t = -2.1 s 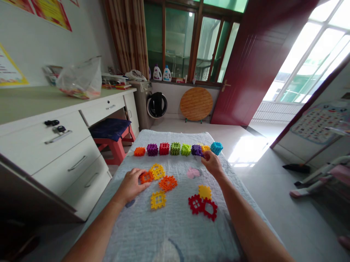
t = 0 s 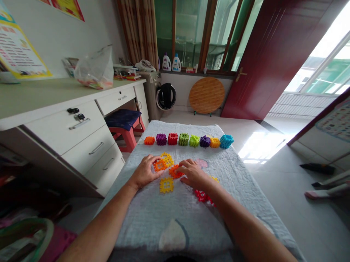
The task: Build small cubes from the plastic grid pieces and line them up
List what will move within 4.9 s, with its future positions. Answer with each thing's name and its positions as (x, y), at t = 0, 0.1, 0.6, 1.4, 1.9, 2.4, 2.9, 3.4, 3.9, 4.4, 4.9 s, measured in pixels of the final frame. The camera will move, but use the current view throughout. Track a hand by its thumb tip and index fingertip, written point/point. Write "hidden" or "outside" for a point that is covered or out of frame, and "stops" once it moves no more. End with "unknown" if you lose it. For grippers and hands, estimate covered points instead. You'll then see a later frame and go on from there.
orange window grid piece: (160, 165) (159, 165) (161, 167) (160, 166) (175, 168) (182, 170) (189, 166) (193, 166) (194, 167) (191, 166) (146, 138)
orange grid piece: (176, 171) (178, 171) (191, 166) (192, 166) (192, 167) (192, 167) (192, 167) (195, 168) (195, 168) (192, 167) (147, 139)
orange square frame piece: (176, 173) (176, 173) (176, 173) (180, 173) (182, 172) (183, 173) (189, 168) (194, 168) (195, 168) (192, 167) (146, 138)
left hand: (163, 171)/(163, 160) (163, 171)/(162, 160) (163, 172)/(164, 161) (163, 171)/(163, 160) (173, 174)/(180, 163) (183, 177)/(185, 169) (186, 171)/(192, 163) (189, 172)/(196, 167) (190, 172)/(194, 167) (189, 170)/(190, 165) (144, 143)/(148, 136)
right hand: (182, 179)/(176, 174) (183, 177)/(179, 175) (195, 162)/(192, 159) (181, 170)/(184, 175) (209, 154)/(208, 149) (210, 156)/(208, 153) (204, 162)/(204, 159) stops

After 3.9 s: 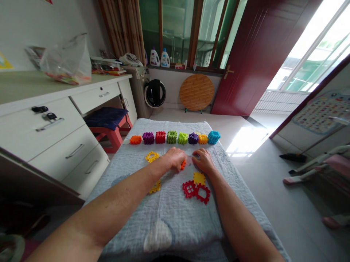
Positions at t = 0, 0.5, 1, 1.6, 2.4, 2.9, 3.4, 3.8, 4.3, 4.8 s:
orange window grid piece: (183, 164) (180, 163) (131, 137) (136, 135) hidden hidden hidden hidden hidden hidden
orange grid piece: (183, 166) (180, 165) (132, 138) (137, 138) hidden hidden hidden hidden hidden hidden
orange square frame piece: (183, 166) (179, 165) (131, 138) (136, 137) hidden hidden hidden hidden hidden hidden
yellow window grid piece: (152, 157) (152, 157) (152, 157) (152, 157) (152, 157) (155, 160) (156, 159) (163, 166) stops
yellow arch frame piece: (152, 156) (152, 156) (152, 156) (152, 156) (152, 156) (152, 156) (152, 156) (152, 156) (151, 156) (149, 162)
left hand: (178, 170)/(181, 165) (176, 169)/(178, 163) (129, 143)/(133, 136) (132, 142)/(137, 136) (134, 142)/(140, 128) (150, 167)/(157, 160) (154, 164)/(155, 157) (160, 170)/(164, 166) (153, 159)/(149, 154) (145, 167)/(150, 163)

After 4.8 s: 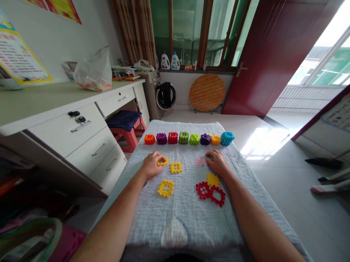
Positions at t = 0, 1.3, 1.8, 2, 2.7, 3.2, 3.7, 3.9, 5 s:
yellow arch frame piece: (163, 162) (162, 162) (163, 163) (164, 163) (164, 162) (163, 163) (170, 162) (175, 167) (177, 165)
yellow window grid piece: (166, 188) (163, 177) (163, 162) (163, 162) (164, 161) (163, 162) (170, 161) (175, 165) (176, 164)
solid yellow grid piece: (213, 180) (213, 180) (213, 180) (213, 180) (210, 178) (199, 164) stops
left hand: (159, 166)/(164, 162) (163, 184)/(164, 173) (159, 168)/(165, 160) (161, 168)/(164, 162) (165, 167)/(166, 159) (167, 167)/(166, 159) (171, 168)/(174, 158) (176, 173)/(179, 161) (176, 171)/(177, 157)
right hand: (207, 159)/(206, 157) (207, 159)/(206, 156) (207, 159)/(205, 156) (210, 163)/(209, 162) (209, 176)/(209, 172) (199, 164)/(197, 159) (200, 168)/(198, 159) (199, 168)/(198, 161) (195, 165)/(194, 157)

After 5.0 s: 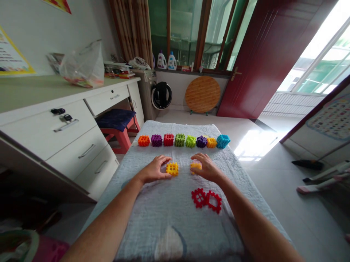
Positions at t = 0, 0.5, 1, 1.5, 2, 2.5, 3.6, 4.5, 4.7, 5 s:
yellow window grid piece: (172, 170) (171, 171) (171, 171) (196, 168) (194, 169) (214, 137) (211, 140) hidden hidden hidden
yellow arch frame piece: (172, 170) (171, 170) (170, 170) (196, 167) (194, 168) (214, 136) (211, 139) hidden hidden hidden
yellow window grid piece: (172, 168) (171, 169) (171, 169) (196, 166) (194, 167) (214, 136) (212, 138) hidden hidden hidden
solid yellow grid piece: (196, 168) (196, 168) (196, 168) (196, 168) (194, 171) (214, 138) (211, 141) hidden hidden hidden
red window grid piece: (199, 198) (199, 198) (199, 198) (199, 198) (199, 198) (199, 198) (199, 198) (199, 193) (193, 178) (192, 173)
left hand: (171, 176)/(173, 160) (165, 161)/(167, 157) (165, 162)/(167, 157) (166, 164)/(167, 159) (168, 166)/(168, 159) stops
right hand: (191, 169)/(190, 161) (168, 178)/(170, 165) (170, 176)/(171, 165) (196, 173)/(194, 163) (195, 178)/(194, 166) (215, 143)/(213, 135) (216, 140)/(213, 130) (202, 203)/(196, 188) (196, 188)/(193, 179) (194, 173)/(194, 175)

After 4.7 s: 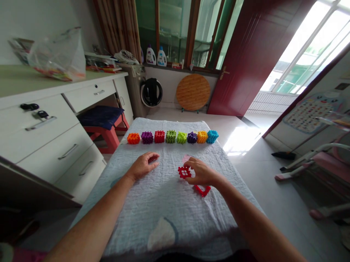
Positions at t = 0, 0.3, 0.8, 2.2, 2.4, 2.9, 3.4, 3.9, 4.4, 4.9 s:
red window grid piece: (184, 172) (184, 167) (185, 166) (185, 166) (184, 165) (183, 165) (162, 131) (158, 133) (158, 132) hidden
red arch frame piece: (202, 189) (202, 189) (201, 186) (190, 162) (185, 163) (183, 163) (161, 129) (157, 131) (158, 131) hidden
right hand: (187, 181)/(184, 173) (185, 167)/(185, 169) (201, 198)/(202, 182) (187, 170)/(191, 163) (182, 169)/(186, 164) (183, 170)/(185, 163) (163, 136)/(163, 129) (159, 137)/(159, 131) (186, 155)/(182, 151) (193, 161)/(189, 160)

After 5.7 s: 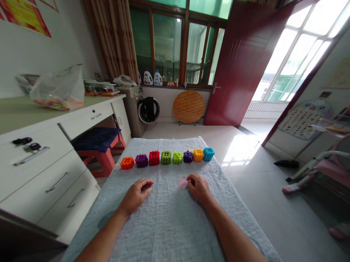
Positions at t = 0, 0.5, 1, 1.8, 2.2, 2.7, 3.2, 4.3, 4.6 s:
stack of orange grid pieces: (127, 163) (127, 163) (129, 162) (155, 181) (158, 183) stops
stack of purple grid pieces: (142, 161) (142, 161) (142, 161) (142, 161) (142, 161) (144, 161) (150, 170) (165, 191) (162, 193)
left hand: (152, 189)/(154, 185) (137, 174)/(139, 169) (128, 170)/(133, 160) (156, 188)/(161, 170) (147, 166)/(149, 160) (143, 170)/(148, 159) (152, 179)/(153, 160) (159, 195)/(158, 188) (154, 200)/(148, 182)
right hand: (190, 183)/(187, 182) (190, 184)/(187, 183) (190, 183)/(187, 183) (190, 184)/(187, 183) (191, 184)/(187, 183) (190, 184)/(186, 183) (190, 184)/(186, 183) (180, 192)/(179, 185) (178, 194)/(176, 188)

